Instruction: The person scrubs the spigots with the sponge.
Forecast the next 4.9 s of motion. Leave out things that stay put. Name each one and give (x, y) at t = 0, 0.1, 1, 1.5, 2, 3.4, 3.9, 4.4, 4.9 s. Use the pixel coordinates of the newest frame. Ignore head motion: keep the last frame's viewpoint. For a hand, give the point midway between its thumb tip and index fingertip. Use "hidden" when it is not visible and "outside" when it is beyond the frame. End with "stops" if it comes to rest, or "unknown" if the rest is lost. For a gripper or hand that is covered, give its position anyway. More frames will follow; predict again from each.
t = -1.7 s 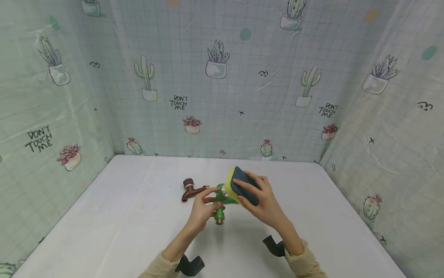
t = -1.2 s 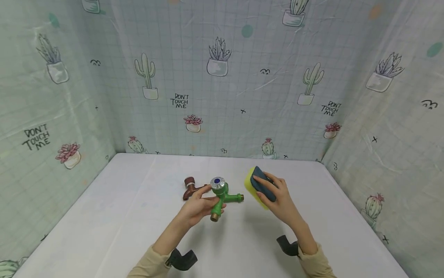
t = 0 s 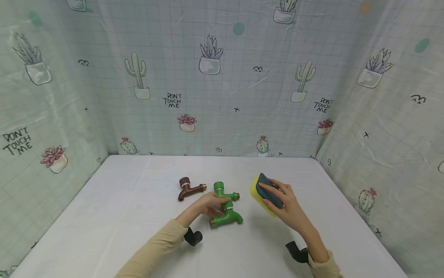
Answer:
brown spigot: (189, 189) (189, 189) (189, 189) (192, 189) (193, 189) (214, 181) (212, 186) (214, 192) (209, 184)
yellow and blue sponge: (267, 194) (266, 194) (257, 197) (258, 200) (249, 200) (237, 183) (230, 184) (229, 181) (227, 192)
left hand: (226, 203) (225, 202) (189, 176) (192, 189) (190, 192) (212, 174) (214, 181) (213, 182) (210, 178)
right hand: (260, 195) (260, 195) (250, 200) (250, 203) (243, 203) (232, 188) (222, 190) (221, 186) (218, 199)

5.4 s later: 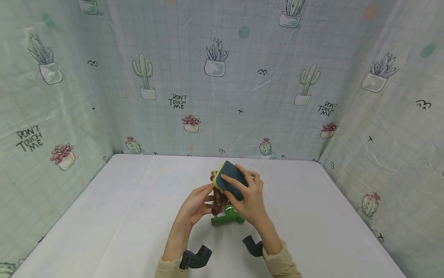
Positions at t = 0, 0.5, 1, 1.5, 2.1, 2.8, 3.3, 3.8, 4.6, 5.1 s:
brown spigot: (218, 198) (208, 188) (213, 196) (207, 185) (215, 196) (213, 196) (214, 190) (224, 199) (215, 195) (216, 195)
yellow and blue sponge: (231, 180) (226, 197) (230, 188) (222, 197) (237, 189) (232, 188) (246, 189) (242, 189) (236, 195) (245, 191)
left hand: (216, 185) (208, 183) (211, 184) (208, 181) (212, 185) (211, 185) (210, 183) (219, 190) (210, 183) (209, 185)
right hand: (221, 185) (217, 203) (221, 193) (215, 202) (228, 193) (224, 195) (240, 189) (240, 190) (229, 201) (237, 201)

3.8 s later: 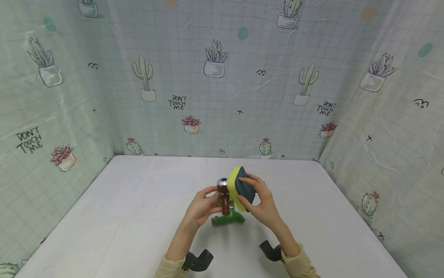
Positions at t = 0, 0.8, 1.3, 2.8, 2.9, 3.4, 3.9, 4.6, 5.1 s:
brown spigot: (224, 198) (215, 194) (216, 194) (220, 205) (220, 205) (215, 193) (221, 193) (219, 184) (218, 189)
yellow and blue sponge: (241, 188) (236, 194) (244, 190) (244, 193) (247, 191) (239, 194) (243, 191) (239, 198) (242, 194)
left hand: (219, 190) (210, 182) (209, 184) (218, 194) (218, 193) (208, 184) (212, 189) (212, 185) (209, 183)
right hand: (239, 189) (229, 200) (236, 200) (240, 204) (242, 201) (234, 206) (237, 198) (232, 205) (235, 201)

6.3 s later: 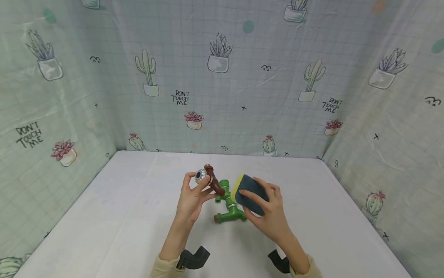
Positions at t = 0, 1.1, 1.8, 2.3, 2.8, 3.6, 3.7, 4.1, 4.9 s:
brown spigot: (212, 181) (218, 187) (225, 197) (218, 196) (220, 191) (233, 189) (235, 194) (231, 217) (230, 215)
yellow and blue sponge: (250, 194) (249, 197) (246, 194) (245, 201) (253, 200) (262, 198) (262, 198) (252, 210) (258, 198)
left hand: (204, 176) (215, 181) (227, 196) (219, 189) (216, 186) (222, 185) (223, 187) (232, 206) (232, 202)
right hand: (239, 201) (240, 208) (238, 201) (237, 215) (245, 216) (254, 211) (254, 212) (243, 218) (250, 204)

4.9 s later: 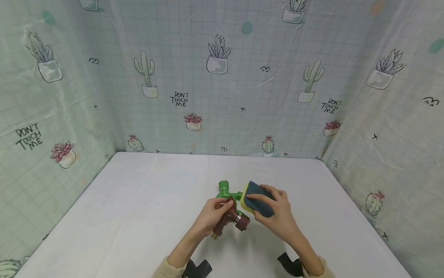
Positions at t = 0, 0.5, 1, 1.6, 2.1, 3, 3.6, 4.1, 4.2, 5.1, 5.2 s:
brown spigot: (230, 216) (223, 204) (223, 203) (224, 204) (225, 213) (229, 206) (216, 188) (214, 189) (212, 187) (209, 191) (205, 191)
yellow and blue sponge: (258, 199) (249, 204) (250, 210) (255, 196) (245, 194) (258, 194) (245, 205) (253, 198) (255, 197) (264, 186) (269, 188)
left hand: (232, 203) (223, 192) (220, 190) (224, 193) (227, 194) (230, 199) (215, 186) (213, 183) (212, 182) (208, 187) (205, 187)
right hand: (250, 205) (239, 216) (239, 224) (247, 202) (238, 207) (251, 203) (236, 217) (245, 204) (247, 203) (256, 197) (260, 197)

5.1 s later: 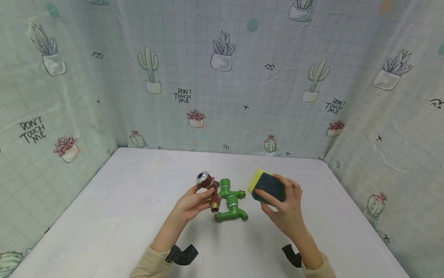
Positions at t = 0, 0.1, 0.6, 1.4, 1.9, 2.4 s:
brown spigot: (212, 190) (207, 190) (199, 190) stops
yellow and blue sponge: (267, 187) (272, 189) (275, 194) (280, 197) (280, 195) (286, 196)
left hand: (210, 186) (207, 186) (197, 184) (200, 182) (193, 170) (181, 183)
right hand: (258, 198) (262, 198) (266, 202) (270, 203) (271, 202) (279, 199)

